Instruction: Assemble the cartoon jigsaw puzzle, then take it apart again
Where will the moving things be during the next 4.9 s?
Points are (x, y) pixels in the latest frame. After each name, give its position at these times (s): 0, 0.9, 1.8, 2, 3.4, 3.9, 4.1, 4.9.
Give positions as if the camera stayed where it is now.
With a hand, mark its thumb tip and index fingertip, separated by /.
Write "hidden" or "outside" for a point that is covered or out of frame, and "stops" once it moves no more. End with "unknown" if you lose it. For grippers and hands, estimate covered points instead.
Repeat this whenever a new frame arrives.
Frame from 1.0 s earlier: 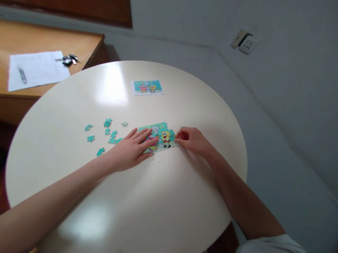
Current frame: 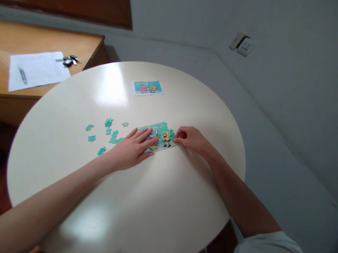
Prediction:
left hand: (153, 153)/(158, 139) (153, 154)/(158, 140) (151, 152)/(158, 141) (130, 124)/(134, 119) (97, 111)/(97, 114) (97, 114)/(98, 116) (97, 114)/(98, 116) (106, 133)/(113, 132)
right hand: (173, 140)/(177, 140) (176, 139)/(182, 140) (184, 123)/(191, 127) (185, 124)/(194, 128) (185, 126)/(195, 130) (186, 126)/(197, 132) (187, 126)/(198, 132) (185, 124)/(189, 125)

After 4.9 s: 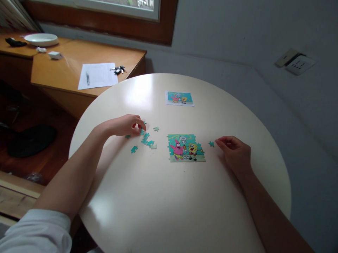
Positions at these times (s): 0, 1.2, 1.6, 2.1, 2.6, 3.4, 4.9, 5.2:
left hand: (139, 133)/(143, 133) (141, 131)/(143, 132) (139, 131)/(142, 132) (138, 126)/(141, 128) (138, 128)/(141, 130) (136, 126)/(139, 127) (141, 128)/(138, 126) (140, 127)/(138, 126)
right hand: (215, 139)/(219, 141) (219, 137)/(223, 139) (219, 137)/(222, 139) (223, 137)/(225, 139) (220, 137)/(224, 139) (219, 138)/(222, 139) (214, 140)/(222, 145) (214, 140)/(220, 144)

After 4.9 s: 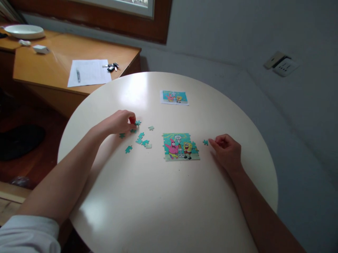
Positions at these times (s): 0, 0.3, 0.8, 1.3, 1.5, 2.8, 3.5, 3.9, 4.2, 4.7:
turquoise jigsaw piece: (136, 124) (136, 124) (136, 121) (132, 119) (130, 117) hidden hidden (129, 122) stops
turquoise jigsaw piece: (138, 122) (138, 122) (138, 122) (138, 122) (138, 122) (139, 121) (150, 120) (175, 133) (186, 134) (195, 138)
left hand: (136, 128)/(133, 125) (135, 127)/(133, 125) (133, 121)/(134, 123) (132, 116)/(127, 122) (131, 114)/(125, 120) (137, 123)/(137, 122) (149, 120)/(150, 121) (173, 135)/(172, 133) (183, 134)/(181, 133) (191, 164)/(192, 148)
right hand: (209, 139)/(216, 144) (208, 139)/(214, 142) (213, 136)/(214, 140) (221, 134)/(219, 146) (220, 134)/(220, 146) (214, 136)/(217, 142) (200, 145)/(193, 145) (196, 136)/(189, 134) (185, 136)/(183, 134) (193, 136)/(190, 136)

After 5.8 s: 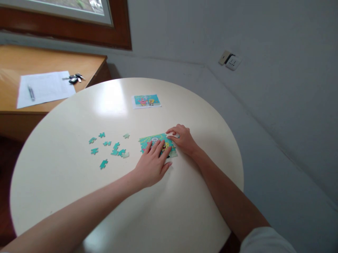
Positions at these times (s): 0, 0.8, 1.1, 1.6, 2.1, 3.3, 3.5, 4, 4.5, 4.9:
right hand: (168, 136)/(166, 134) (170, 135)/(169, 131) (175, 130)/(173, 129) (180, 128)/(176, 128) stops

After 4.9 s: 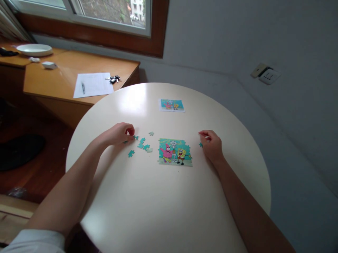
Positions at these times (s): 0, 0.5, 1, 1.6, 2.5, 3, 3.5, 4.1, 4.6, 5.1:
turquoise jigsaw piece: (136, 138) (136, 132) (133, 120) (128, 115) (187, 141) stops
left hand: (133, 138)/(131, 138) (137, 134)/(139, 131) (134, 123)/(133, 122) (130, 115)/(126, 114) (182, 146)/(187, 143) (186, 166)/(186, 150) unknown
right hand: (202, 136)/(198, 134) (202, 136)/(199, 134) (202, 136)/(198, 135) (201, 136)/(197, 135) (186, 139)/(183, 141) (188, 138)/(185, 139) (187, 140)/(184, 141) (186, 140)/(184, 142) (187, 140)/(187, 137) (193, 136)/(192, 135)

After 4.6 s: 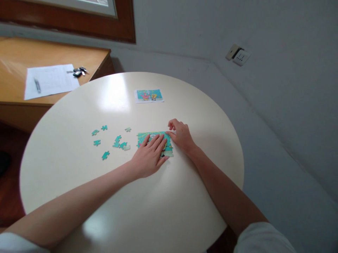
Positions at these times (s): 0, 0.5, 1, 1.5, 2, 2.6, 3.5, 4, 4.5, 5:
left hand: (168, 157)/(167, 140) (167, 157)/(166, 140) (168, 156)/(166, 140) (169, 151)/(165, 134) (172, 135)/(164, 121) (170, 137)/(163, 124) (128, 114)/(132, 118) (95, 116)/(95, 123) (86, 115)/(87, 122) (76, 118)/(77, 122)
right hand: (168, 131)/(167, 128) (172, 126)/(171, 125) (178, 124)/(175, 118) (182, 121)/(181, 115) (182, 120)/(181, 115) (188, 118)/(188, 114) (188, 119)/(187, 116) (175, 125)/(170, 119) (150, 145)/(150, 131) (153, 150)/(154, 134)

